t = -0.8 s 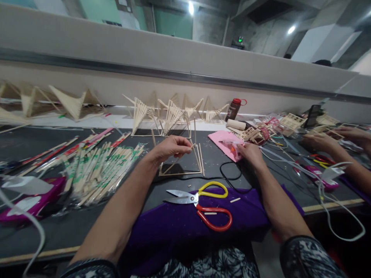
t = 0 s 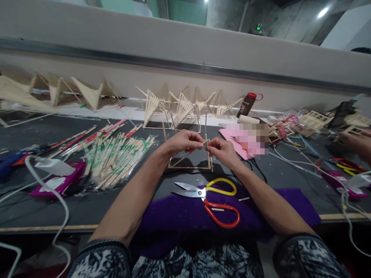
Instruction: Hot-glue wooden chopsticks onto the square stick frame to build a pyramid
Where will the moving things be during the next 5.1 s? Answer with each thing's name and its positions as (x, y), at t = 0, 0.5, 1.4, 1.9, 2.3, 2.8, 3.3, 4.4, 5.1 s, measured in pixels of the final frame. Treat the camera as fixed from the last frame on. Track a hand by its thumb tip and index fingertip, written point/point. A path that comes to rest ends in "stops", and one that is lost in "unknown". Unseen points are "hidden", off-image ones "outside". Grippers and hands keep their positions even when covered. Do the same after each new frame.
left hand: (204, 148)/(202, 146) (206, 148)/(207, 146) (205, 147)/(208, 143) (204, 147)/(208, 141) (204, 146)/(208, 140) (203, 147)/(207, 144) (202, 141)/(204, 134) (154, 134)/(139, 135) (160, 135)/(155, 131)
right hand: (206, 148)/(208, 149) (211, 149)/(212, 149) (208, 149)/(209, 150) (208, 149)/(209, 150) (208, 149)/(209, 150) (208, 150)/(208, 151) (211, 149)/(211, 146) (218, 145)/(216, 146) (217, 149)/(216, 150)

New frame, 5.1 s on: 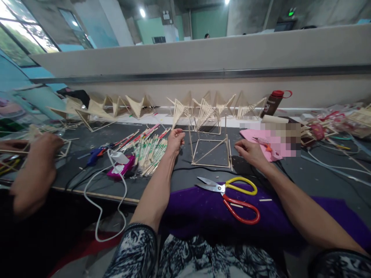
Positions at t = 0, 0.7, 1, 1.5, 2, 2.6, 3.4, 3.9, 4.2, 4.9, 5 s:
pink hot glue gun: (265, 145) (265, 145) (265, 145) (269, 145) (272, 145) (275, 149) (270, 136) (270, 141) (266, 142) stops
left hand: (185, 134)/(181, 131) (189, 135)/(189, 132) (187, 135)/(187, 128) (187, 133)/(187, 127) (185, 131)/(185, 129) (188, 134)/(188, 132) (178, 128)/(179, 129) (237, 171)/(234, 177) (252, 187)/(244, 189) (253, 198)/(242, 193) (253, 199)/(243, 194)
right hand: (236, 147)/(235, 148) (237, 148)/(237, 148) (239, 145)/(237, 146) (256, 138)/(255, 141) (270, 149)/(277, 156) (276, 149)/(277, 153) (263, 138)/(264, 139) (266, 144)/(267, 142) (241, 152)/(237, 152) (234, 154)/(237, 154) (237, 154)/(239, 154)

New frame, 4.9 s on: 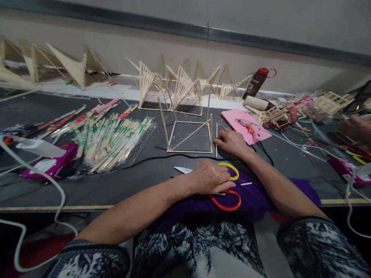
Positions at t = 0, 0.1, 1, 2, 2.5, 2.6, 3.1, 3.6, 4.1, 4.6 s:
pink hot glue gun: (248, 127) (248, 127) (248, 127) (248, 127) (254, 127) (258, 123) (290, 98) (274, 101) (267, 107) (266, 109)
wooden chopstick: (217, 140) (219, 140) (237, 120) (228, 165) (231, 156) (228, 153) (230, 152) (205, 35) (206, 52) (196, 51)
left hand: (237, 187)/(224, 182) (236, 188)/(225, 182) (235, 187)/(223, 182) (236, 178)/(231, 180) (235, 172)/(233, 177) (234, 169)/(234, 173) (232, 164)/(232, 168) (217, 69)/(219, 62) (220, 69)/(214, 72) (212, 70)/(209, 69)
right hand: (216, 140)/(218, 140) (218, 139)/(220, 139) (239, 124)/(238, 124) (254, 118)/(248, 114) (253, 131)/(256, 133) (256, 128)/(257, 129) (274, 108)/(274, 108) (265, 111)/(261, 108) (261, 116)/(254, 116) (261, 117)/(249, 122)

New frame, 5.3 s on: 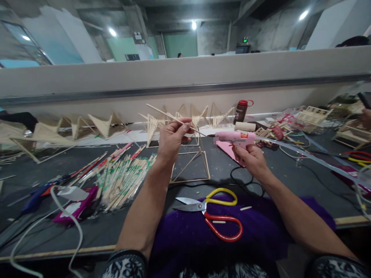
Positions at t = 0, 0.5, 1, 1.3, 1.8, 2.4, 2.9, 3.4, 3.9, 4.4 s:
pink hot glue gun: (238, 139) (238, 139) (238, 137) (237, 133) (235, 131) (236, 132) (237, 133) (236, 134) (241, 134) (237, 139)
right hand: (235, 148)/(237, 158) (234, 148)/(236, 156) (243, 145)/(234, 145) (239, 154)/(233, 140) (235, 149)/(232, 139) (238, 141)/(231, 137) (237, 140)/(230, 139) (235, 141)/(229, 141) (240, 143)/(232, 141) (234, 149)/(229, 152)

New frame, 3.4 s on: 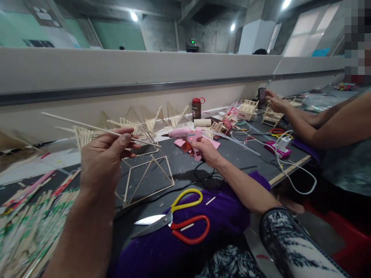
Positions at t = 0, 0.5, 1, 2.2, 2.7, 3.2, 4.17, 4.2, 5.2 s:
pink hot glue gun: (188, 136) (192, 135) (189, 141) (189, 143) (189, 143) (187, 142) (185, 140) (185, 140) (178, 124)
wooden chopstick: (101, 130) (103, 135) (103, 135) (107, 135) (107, 136) (97, 132) (95, 130) (95, 130) (90, 129)
left hand: (133, 136)/(133, 131) (124, 133)/(126, 131) (123, 134)/(125, 132) (129, 136)/(131, 134) (128, 135)/(131, 133) (127, 133)/(127, 131) stops
right hand: (188, 143)/(184, 144) (192, 145)/(185, 144) (188, 152)/(185, 156) (187, 152)/(196, 163) (187, 153)/(195, 163) (186, 150)/(187, 158) (186, 149)/(183, 153) (186, 149)/(184, 153) (179, 130)/(175, 135)

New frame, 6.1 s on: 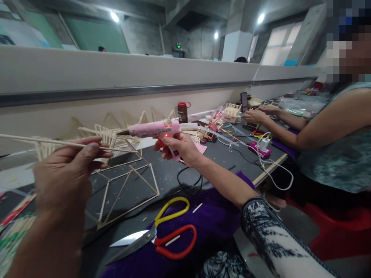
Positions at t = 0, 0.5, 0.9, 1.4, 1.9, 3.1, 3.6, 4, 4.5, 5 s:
pink hot glue gun: (158, 131) (145, 127) (163, 140) (163, 142) (164, 141) (166, 140) (165, 141) (167, 142) (171, 145) (167, 150)
wooden chopstick: (64, 144) (55, 143) (64, 144) (59, 144) (65, 143) (70, 144) (67, 143) (65, 145) (69, 149) (74, 149)
left hand: (104, 146)/(102, 143) (98, 146)/(97, 141) (99, 146)/(99, 141) (97, 146)/(96, 139) (103, 147)/(101, 140) (104, 148)/(103, 141) (98, 147)/(95, 139) (98, 146)/(97, 141) (96, 145)/(98, 143) (97, 145)/(101, 144)
right hand: (160, 137)/(156, 145) (151, 136)/(146, 145) (167, 146)/(162, 151) (166, 149)/(162, 154) (167, 148)/(162, 153) (169, 147)/(164, 153) (168, 148)/(165, 155) (167, 153)/(167, 153) (169, 156)/(165, 155) (166, 159)/(168, 165)

